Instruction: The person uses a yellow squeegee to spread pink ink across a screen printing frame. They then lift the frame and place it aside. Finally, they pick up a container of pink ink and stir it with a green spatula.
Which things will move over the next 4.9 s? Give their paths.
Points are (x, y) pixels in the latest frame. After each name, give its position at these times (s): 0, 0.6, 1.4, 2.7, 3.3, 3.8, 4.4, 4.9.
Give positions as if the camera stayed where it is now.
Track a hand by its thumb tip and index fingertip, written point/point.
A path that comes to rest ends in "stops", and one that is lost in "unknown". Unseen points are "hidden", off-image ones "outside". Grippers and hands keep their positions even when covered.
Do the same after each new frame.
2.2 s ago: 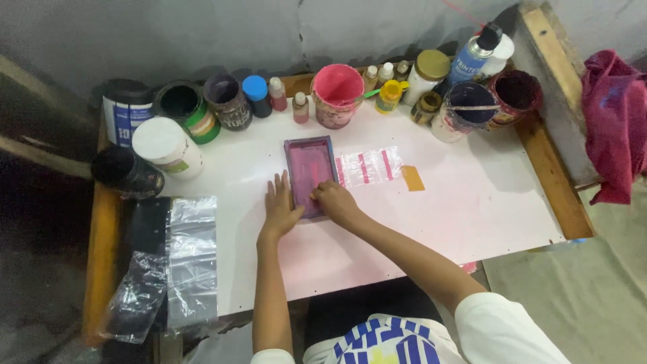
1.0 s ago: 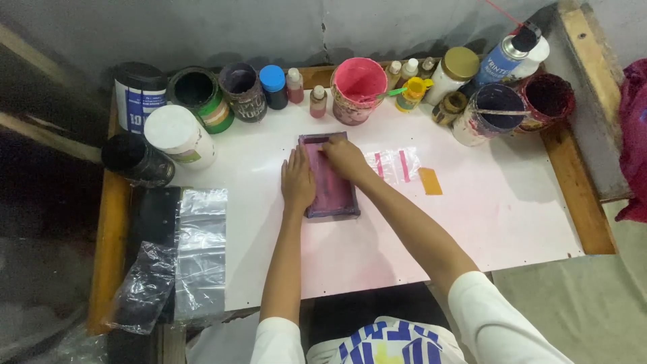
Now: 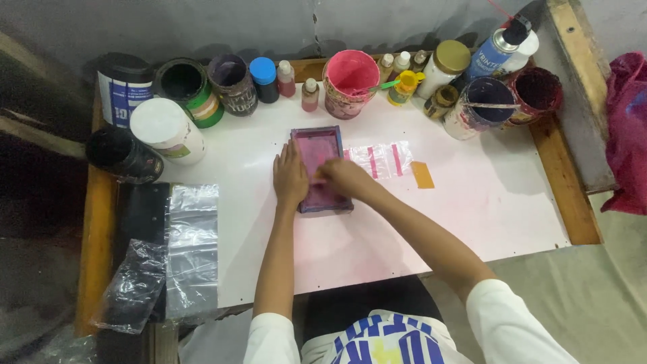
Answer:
yellow squeegee: (316, 179) (309, 172) hidden hidden hidden (316, 166) (317, 202) (325, 201)
left hand: (300, 162)/(295, 141) (299, 159)/(295, 139) (299, 160)/(295, 139) (300, 160)/(295, 140) (299, 160)/(296, 140) (300, 161)/(296, 140) (300, 160)/(295, 139) (289, 158)/(282, 143)
right hand: (325, 179)/(321, 177) (319, 178)/(314, 174) (322, 148)/(320, 147) (315, 183)/(322, 182) (323, 164)/(324, 165) (326, 169)/(321, 169) (333, 207)/(328, 206) (343, 207)/(349, 182)

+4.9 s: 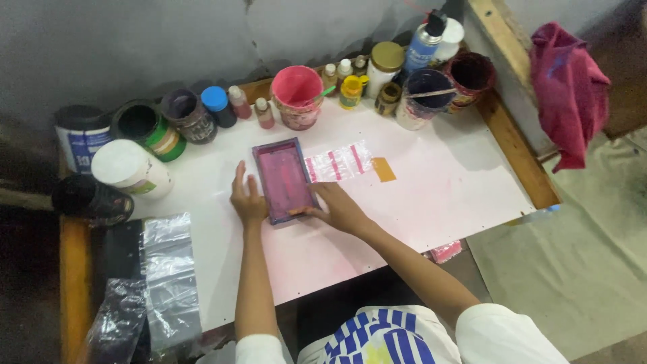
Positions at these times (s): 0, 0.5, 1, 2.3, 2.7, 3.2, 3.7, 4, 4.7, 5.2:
screen printing frame with pink mesh: (285, 181) (287, 182) (288, 181) (285, 177) (281, 176) (265, 193) (256, 195) (256, 196) (257, 196) (240, 208)
yellow squeegee: (299, 210) (183, 257) stops
small brown jar: (388, 99) (388, 99) (388, 99) (388, 99) (388, 99) (388, 99) (388, 99) (388, 99) (384, 97) (311, 165)
left hand: (250, 175)/(241, 162) (255, 202)/(251, 191) (266, 198)/(257, 192) (268, 197)/(263, 194) (266, 196)/(261, 193) (248, 211)/(243, 209) (241, 216)/(235, 214) (240, 216)/(235, 214) (242, 216)/(237, 213) (225, 230)/(219, 229)
right hand: (307, 212)/(308, 188) (374, 180)/(379, 171) (369, 182)/(378, 168) (367, 182)/(375, 171) (368, 182)/(376, 170) (367, 182)/(377, 168) (369, 151)/(379, 140) (369, 118)/(396, 109) (371, 101)/(397, 99) (309, 176)/(316, 152)

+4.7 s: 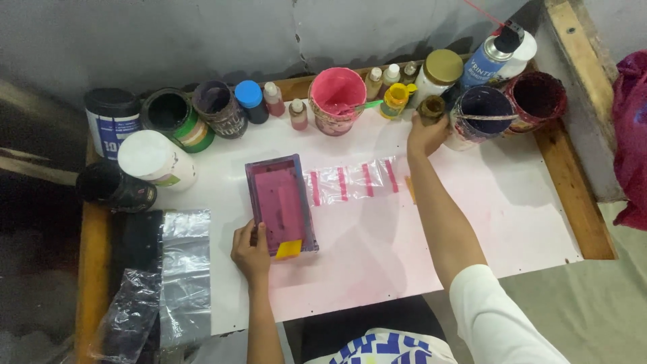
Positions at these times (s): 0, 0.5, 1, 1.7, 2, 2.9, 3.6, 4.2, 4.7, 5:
screen printing frame with pink mesh: (281, 205) (262, 214) (205, 220) (224, 198) (223, 196) (222, 199) (224, 212) stops
small brown jar: (431, 110) (342, 181) (242, 204) hidden hidden hidden hidden hidden hidden hidden
left hand: (263, 224)/(257, 221) (243, 237)/(238, 235) (184, 258)/(174, 257) (197, 217)/(190, 216) (198, 215)/(191, 213) (202, 227)/(194, 224) (205, 239)/(187, 237) (320, 221)/(316, 213) (305, 196)/(293, 186) (303, 198)/(297, 198)
right hand: (415, 113)/(445, 114) (338, 191)/(350, 166) (233, 219)/(241, 191) (252, 229)/(255, 214) (246, 227)/(251, 209) (251, 235)/(256, 211) (262, 239)/(271, 217) (354, 204)/(350, 201) (414, 173)/(415, 172) (410, 175)/(413, 172)

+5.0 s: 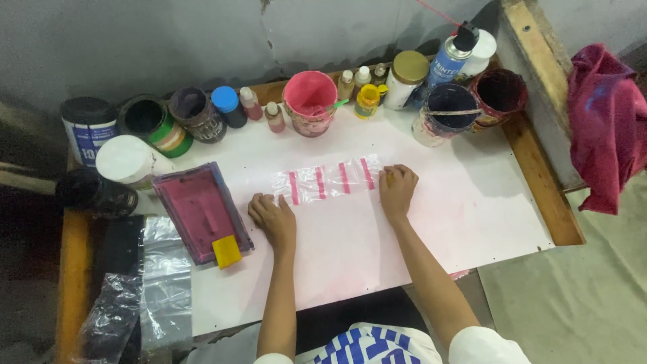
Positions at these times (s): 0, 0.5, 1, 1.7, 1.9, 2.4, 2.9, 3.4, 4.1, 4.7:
clear plastic sheet with pink stripes: (331, 180) (330, 180) (333, 184) (393, 186) (435, 178) (462, 165) (464, 164) (467, 166) (461, 170) (461, 170)
left hand: (279, 199)/(273, 199) (280, 198)/(278, 199) (282, 200)/(280, 191) (349, 196)/(352, 186) (391, 190)/(395, 177) (421, 185)/(421, 169) (427, 185)/(425, 170) (428, 187)/(424, 173) (364, 265)/(369, 223) (294, 217)/(296, 204)
right hand: (382, 173)/(385, 170) (381, 173)/(381, 173) (387, 176)/(384, 172) (447, 182)/(443, 169) (493, 174)/(488, 160) (519, 161)/(509, 148) (514, 158)/(508, 150) (508, 157)/(510, 147) (366, 227)/(347, 219) (321, 226)/(308, 215)

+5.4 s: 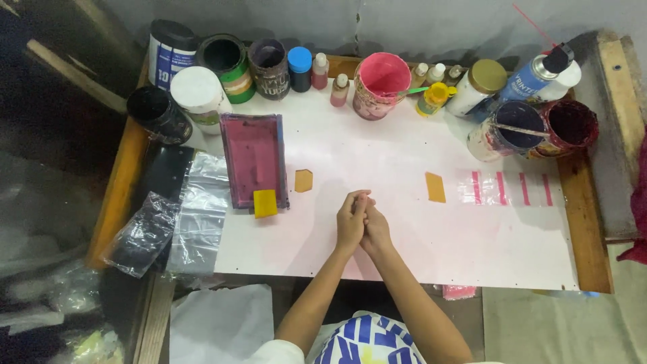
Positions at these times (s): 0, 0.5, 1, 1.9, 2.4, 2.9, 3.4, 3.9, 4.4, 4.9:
pink ink container: (381, 85) (381, 85) (380, 85) (363, 177) (367, 180) (366, 194) (366, 196) (367, 195) (369, 200) (363, 192)
green spatula: (414, 91) (414, 91) (414, 91) (414, 91) (386, 210) (389, 224) (383, 224) (390, 216) (383, 222) (390, 229)
left hand: (364, 194)/(370, 194) (339, 179)/(344, 187) (345, 181)/(343, 177) (383, 194)/(356, 166) (389, 205)/(368, 160) (383, 214)/(350, 163) (377, 215)/(350, 174) (371, 205)/(357, 180) (372, 211)/(360, 186) (376, 205)/(349, 173)
right hand: (361, 200)/(352, 199) (342, 194)/(344, 188) (348, 107)/(398, 88) (351, 210)/(384, 176) (385, 222)/(387, 209) (389, 242)/(389, 229) (385, 243)/(382, 232) (390, 234)/(389, 219) (392, 243)/(383, 232) (403, 239)/(397, 230)

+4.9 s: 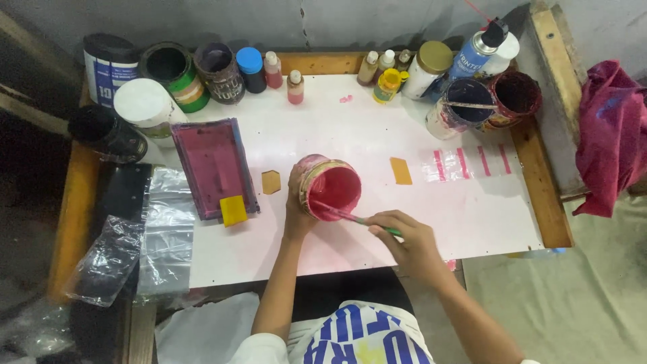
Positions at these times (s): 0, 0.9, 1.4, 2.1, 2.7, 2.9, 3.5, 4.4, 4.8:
green spatula: (358, 219) (360, 210) (332, 208) (340, 197) (339, 208) (343, 215) (345, 210) (354, 211) (334, 207)
right hand: (367, 228)/(361, 220) (360, 217)/(357, 211) (334, 221)/(332, 215) (337, 212)/(332, 204) (343, 229)/(336, 221) (345, 233)/(338, 226) (344, 228)/(340, 223) (352, 217)/(350, 210) (337, 224)/(334, 219)

